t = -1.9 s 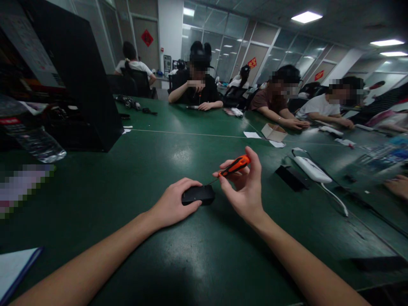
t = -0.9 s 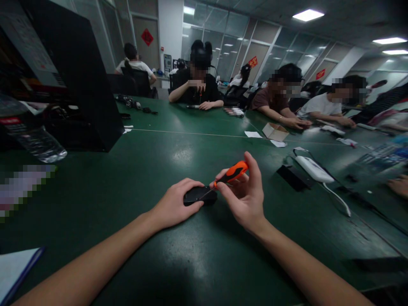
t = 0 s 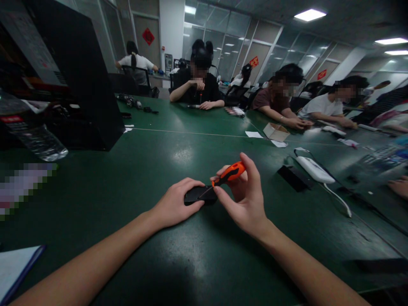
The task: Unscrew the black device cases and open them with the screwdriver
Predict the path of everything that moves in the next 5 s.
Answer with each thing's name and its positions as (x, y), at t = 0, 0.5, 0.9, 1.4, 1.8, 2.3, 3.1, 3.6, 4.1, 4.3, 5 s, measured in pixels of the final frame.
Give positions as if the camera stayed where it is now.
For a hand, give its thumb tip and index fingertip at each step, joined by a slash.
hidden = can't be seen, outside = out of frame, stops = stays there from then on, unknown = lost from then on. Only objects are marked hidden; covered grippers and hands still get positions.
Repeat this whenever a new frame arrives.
orange and black screwdriver: (224, 178) (225, 178) (225, 177) (224, 181) (246, 170) (239, 171) (221, 176) (216, 178) (222, 174) (221, 175) (219, 175)
right hand: (217, 190)/(239, 156) (217, 191)/(236, 160) (218, 190)/(235, 160) (216, 190)/(235, 163) (240, 172)/(259, 152) (234, 169)/(246, 151) (218, 173)/(223, 161) (212, 175)/(216, 165) (219, 170)/(226, 162) stops

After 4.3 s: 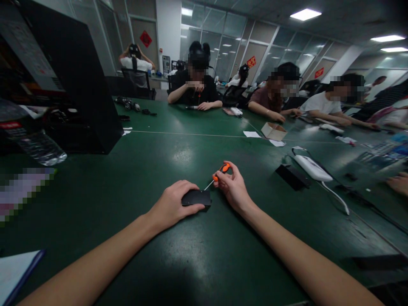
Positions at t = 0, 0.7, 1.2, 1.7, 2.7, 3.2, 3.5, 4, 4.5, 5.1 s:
orange and black screwdriver: (219, 176) (217, 176) (215, 179) (212, 184) (212, 182) hidden hidden hidden hidden hidden
flat black case lid: (196, 197) (196, 196) (193, 195) (192, 193) (192, 193) (191, 193) (192, 186) (193, 183) stops
left hand: (202, 206)/(200, 192) (202, 206)/(200, 190) (195, 205)/(195, 188) (194, 203)/(194, 187) (195, 202)/(193, 187) (195, 202)/(195, 187) (190, 186)/(193, 186) (185, 178)/(184, 190) (185, 177)/(180, 192) (185, 174)/(178, 193)
right hand: (217, 171)/(224, 162) (216, 172)/(224, 162) (213, 176)/(220, 173) (208, 183)/(210, 185) (210, 181)/(211, 182) (203, 203)/(197, 190) (210, 186)/(202, 190) (206, 183)/(203, 188) (206, 184)/(204, 189) (205, 182)/(210, 193)

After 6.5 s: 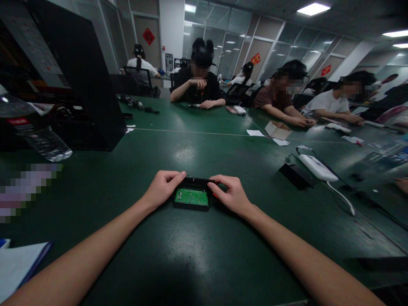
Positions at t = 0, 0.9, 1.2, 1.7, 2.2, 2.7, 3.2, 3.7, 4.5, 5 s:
black case with green circuit board: (192, 199) (192, 199) (192, 199) (192, 202) (297, 192) (320, 200) (338, 220) stops
flat black case lid: (194, 183) (194, 183) (194, 182) (179, 171) (184, 175) (189, 179) (202, 200) (356, 198) (332, 199) (332, 199)
left hand: (187, 174)/(183, 189) (187, 173)/(184, 188) (192, 180)/(192, 187) (179, 164)/(177, 168) (186, 173)/(182, 172) (190, 176)/(190, 176) (206, 201)/(207, 196) (204, 197)/(206, 196) stops
right hand: (208, 184)/(206, 185) (207, 185)/(205, 185) (206, 184)/(206, 185) (188, 214)/(188, 178) (295, 200)/(297, 183) (294, 191)/(293, 180) (208, 196)/(195, 189) (350, 202)/(353, 192) (328, 205)/(329, 196) (334, 200)/(337, 197)

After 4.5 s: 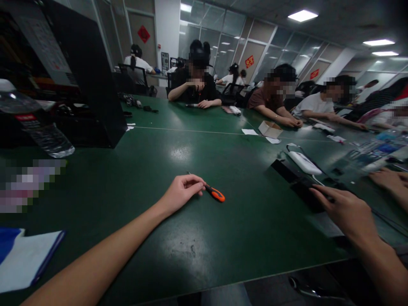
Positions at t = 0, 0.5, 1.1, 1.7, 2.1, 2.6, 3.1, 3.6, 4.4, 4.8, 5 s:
orange and black screwdriver: (211, 190) (211, 190) (211, 190) (211, 190) (211, 190) (211, 190) (211, 190) (211, 190) (211, 190) (216, 205) (220, 208)
flat black case lid: (314, 186) (314, 186) (312, 188) (309, 185) (310, 185) (321, 190) (331, 198) stops
black device case: (284, 171) (284, 171) (284, 171) (284, 171) (284, 171) (284, 171) (284, 171) (221, 155) (205, 175) stops
left hand: (205, 185)/(206, 186) (205, 186)/(206, 186) (205, 186)/(207, 186) (205, 186)/(207, 187) (205, 185)/(206, 186) (190, 171)/(191, 172) (190, 171)/(191, 171) (191, 160)/(186, 152) (201, 180)/(202, 174) (201, 184)/(201, 175) (200, 184)/(201, 176)
right hand: (311, 193)/(313, 186) (317, 188)/(319, 187) (311, 189)/(315, 190) (305, 177)/(302, 179) (305, 178)/(304, 181) (317, 182)/(317, 184) (306, 179)/(310, 179) (215, 165)/(215, 154) (213, 199)/(211, 168) (213, 218)/(223, 208) (222, 214)/(226, 210)

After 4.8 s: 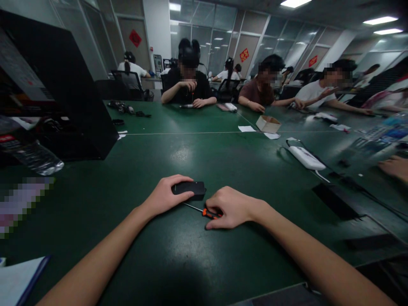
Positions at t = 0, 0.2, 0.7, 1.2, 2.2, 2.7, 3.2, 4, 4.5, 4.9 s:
orange and black screwdriver: (210, 214) (214, 218) (224, 161) (228, 165) (227, 170) (226, 170) (210, 166) (210, 169) (206, 175) (203, 180)
black device case: (189, 190) (189, 191) (193, 195) stops
left hand: (193, 193)/(194, 182) (193, 193)/(194, 183) (198, 198)/(201, 187) (194, 205)/(201, 187) (196, 208)/(204, 190) (196, 208)/(204, 190) (197, 207)/(201, 192) (193, 209)/(199, 193) stops
right hand: (208, 229)/(218, 217) (218, 224)/(222, 220) (228, 160)/(229, 153) (237, 158)/(239, 151) (232, 168)/(231, 154) (231, 165)/(230, 152) (200, 159)/(199, 164) (212, 172)/(196, 167) (201, 177)/(200, 178) (202, 182)/(188, 183)

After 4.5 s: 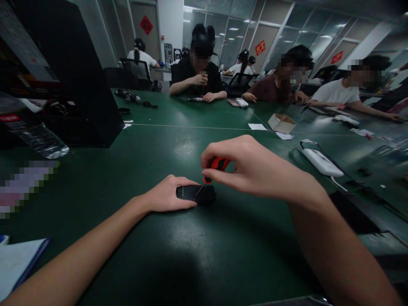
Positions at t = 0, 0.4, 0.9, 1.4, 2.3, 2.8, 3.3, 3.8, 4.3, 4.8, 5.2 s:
orange and black screwdriver: (212, 172) (209, 177) (209, 177) (213, 181) (245, 190) (237, 197) (236, 191) (235, 186) (230, 188) (226, 184) (236, 185)
right hand: (208, 173)/(207, 174) (209, 178)/(194, 179) (206, 181)/(199, 183) (218, 185)/(204, 188) (242, 195)/(232, 196) (237, 200)/(241, 203) unknown

